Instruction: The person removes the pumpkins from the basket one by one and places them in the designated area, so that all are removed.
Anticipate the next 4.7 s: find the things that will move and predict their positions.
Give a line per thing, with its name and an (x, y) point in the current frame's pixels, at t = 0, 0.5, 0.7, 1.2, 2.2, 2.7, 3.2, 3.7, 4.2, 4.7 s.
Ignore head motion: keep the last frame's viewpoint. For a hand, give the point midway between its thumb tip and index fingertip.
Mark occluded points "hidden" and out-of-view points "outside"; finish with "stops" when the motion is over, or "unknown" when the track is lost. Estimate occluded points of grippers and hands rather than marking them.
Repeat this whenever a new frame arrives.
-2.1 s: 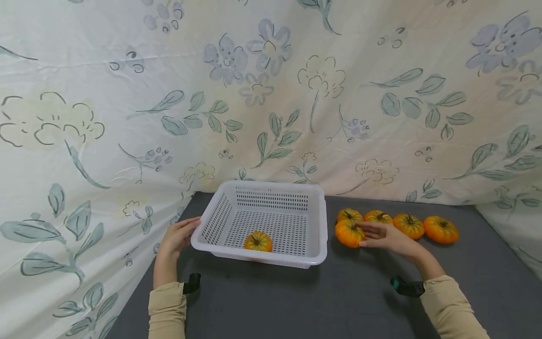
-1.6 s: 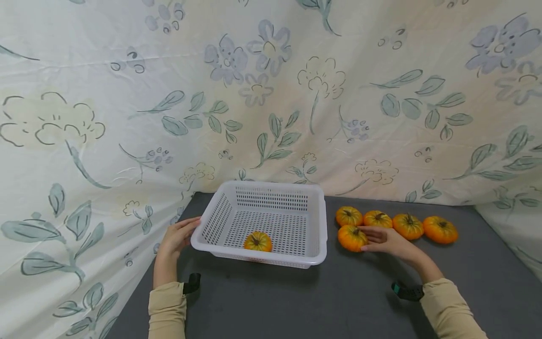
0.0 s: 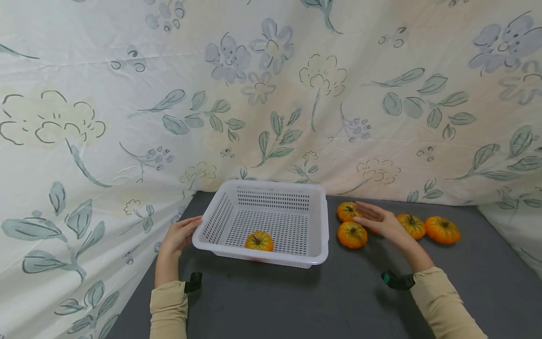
right hand: (359, 210) (347, 200) (341, 197) (322, 192) (290, 191) (279, 199) (270, 212) (265, 227) (264, 236) (267, 239)

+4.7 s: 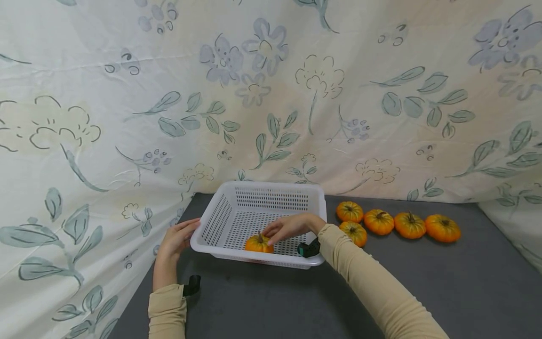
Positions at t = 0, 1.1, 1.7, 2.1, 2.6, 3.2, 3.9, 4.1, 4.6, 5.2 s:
small orange pumpkin: (259, 245) (257, 243) (257, 235) (262, 225) (281, 218) (306, 215) (335, 213) (346, 217) (369, 226) (382, 239)
right hand: (266, 240) (265, 237) (265, 229) (270, 221) (287, 214) (314, 211) (346, 209) (358, 212) (383, 223) (394, 236)

